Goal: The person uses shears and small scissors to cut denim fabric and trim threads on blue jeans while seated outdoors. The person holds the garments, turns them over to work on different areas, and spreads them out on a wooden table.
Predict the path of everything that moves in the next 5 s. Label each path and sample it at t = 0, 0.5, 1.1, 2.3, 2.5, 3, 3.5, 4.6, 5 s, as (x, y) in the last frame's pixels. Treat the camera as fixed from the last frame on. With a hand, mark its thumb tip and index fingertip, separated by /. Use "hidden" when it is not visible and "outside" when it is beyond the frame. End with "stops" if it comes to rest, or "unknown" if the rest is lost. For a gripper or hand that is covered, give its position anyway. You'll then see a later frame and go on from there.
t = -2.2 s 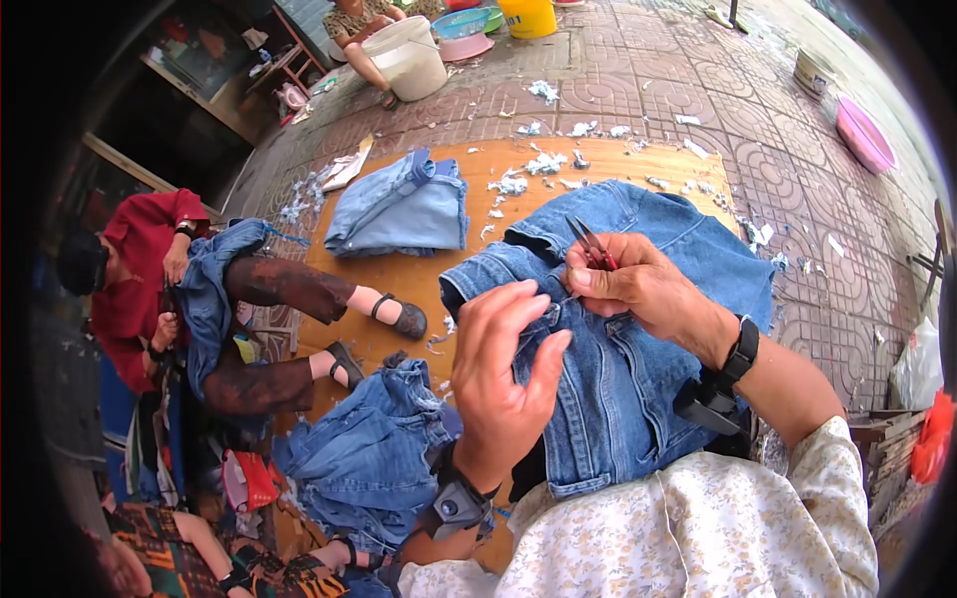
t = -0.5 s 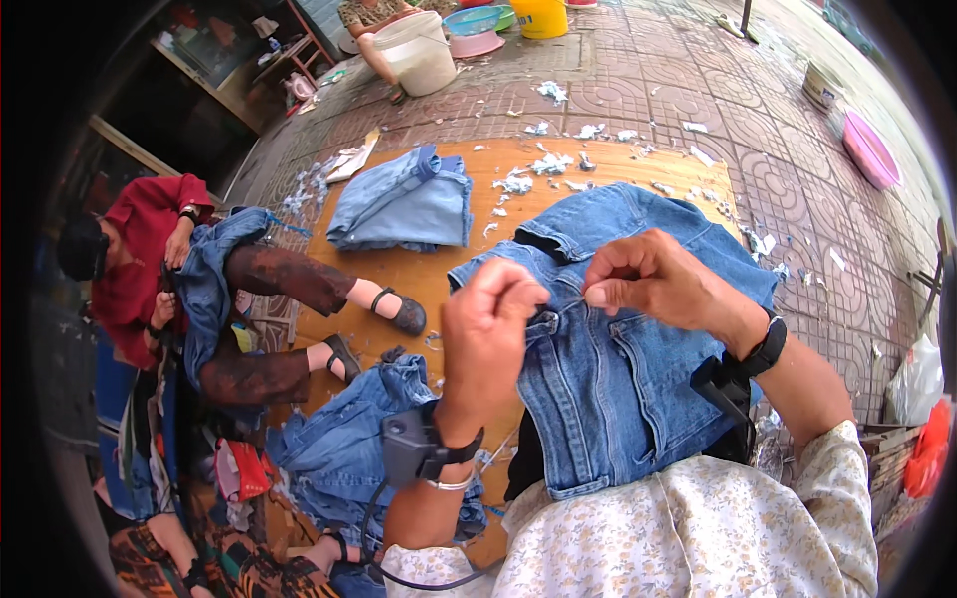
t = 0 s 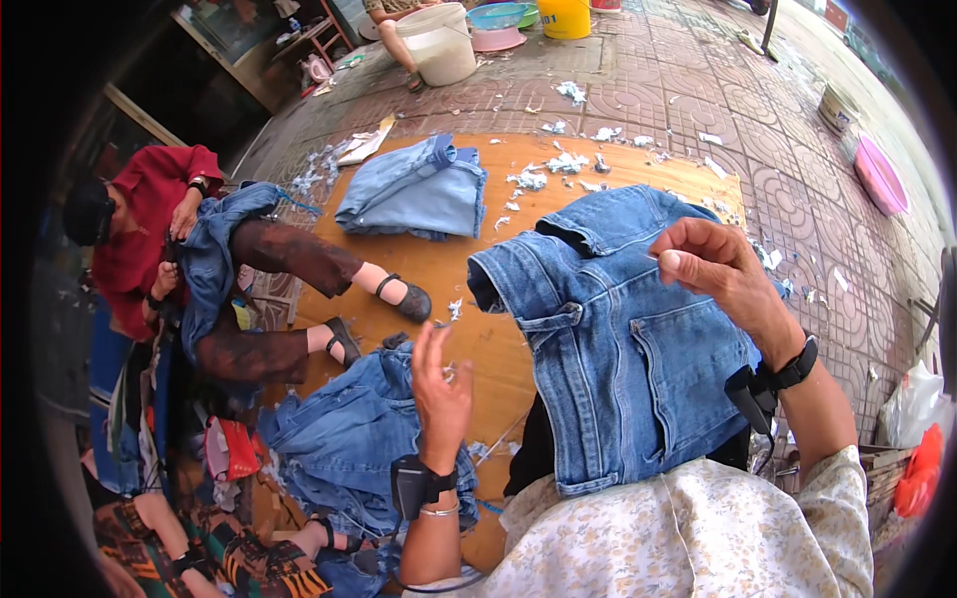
blue denim jeans: (628, 341) (627, 342) (618, 345) (617, 341) (617, 341) (617, 351) (608, 354) (672, 354) (675, 336)
small red-handled thread snips: (677, 254) (641, 266) (576, 292) (607, 297) (626, 286) (576, 307) (557, 340) (659, 253) (683, 233)
left hand: (464, 362)/(443, 329) (554, 289)/(543, 293) (508, 267)/(519, 290) (435, 303)/(438, 316) (458, 356)/(449, 352) (496, 306)/(500, 314) (503, 303)/(514, 317) (641, 252)/(639, 262) (631, 250)/(639, 256)
right hand: (663, 257)/(659, 265) (626, 278)/(626, 279) (580, 308)/(587, 290) (611, 308)/(620, 295) (627, 299)/(637, 285) (582, 322)/(590, 298) (542, 391)/(557, 325) (699, 299)/(701, 274) (711, 255)/(719, 242)

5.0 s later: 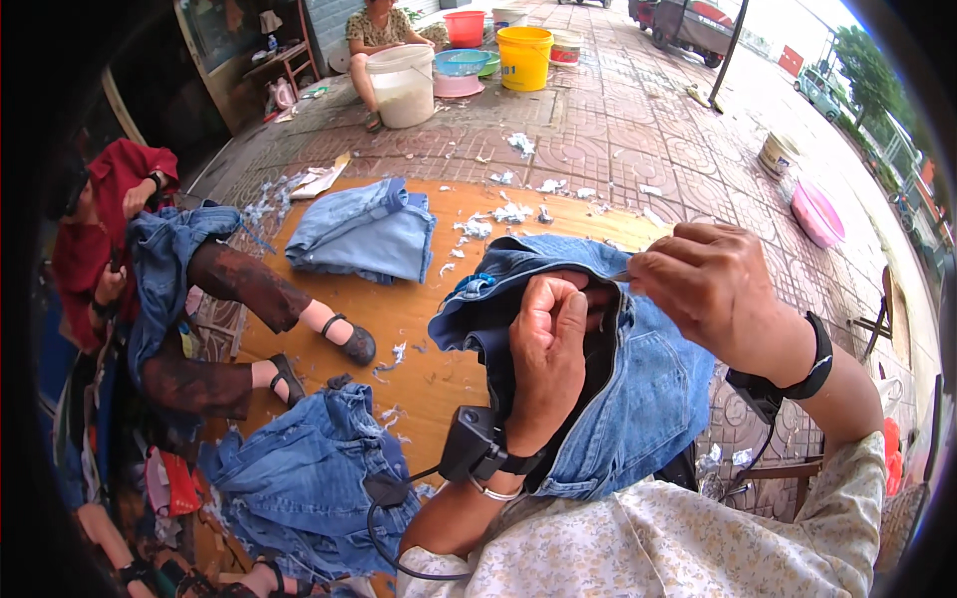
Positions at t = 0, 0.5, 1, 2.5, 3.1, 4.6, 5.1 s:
blue denim jeans: (621, 366) (585, 368) (596, 360) (627, 358) (607, 358) (614, 344) (615, 344)
small red-handled thread snips: (630, 275) (667, 326) (567, 429) (698, 335) (684, 272) (651, 220) (623, 251)
left hand: (582, 292)/(589, 297) (409, 374)/(410, 373) (496, 390)/(496, 395) (534, 294)/(535, 274) (593, 259)/(600, 239) (602, 237)/(597, 243) (594, 219)/(592, 234)
right hand: (653, 292)/(661, 281) (661, 336)/(666, 319) (568, 443)/(566, 423) (700, 341)/(697, 335) (666, 275)/(668, 261) (637, 218)/(640, 220) (629, 254)/(627, 253)

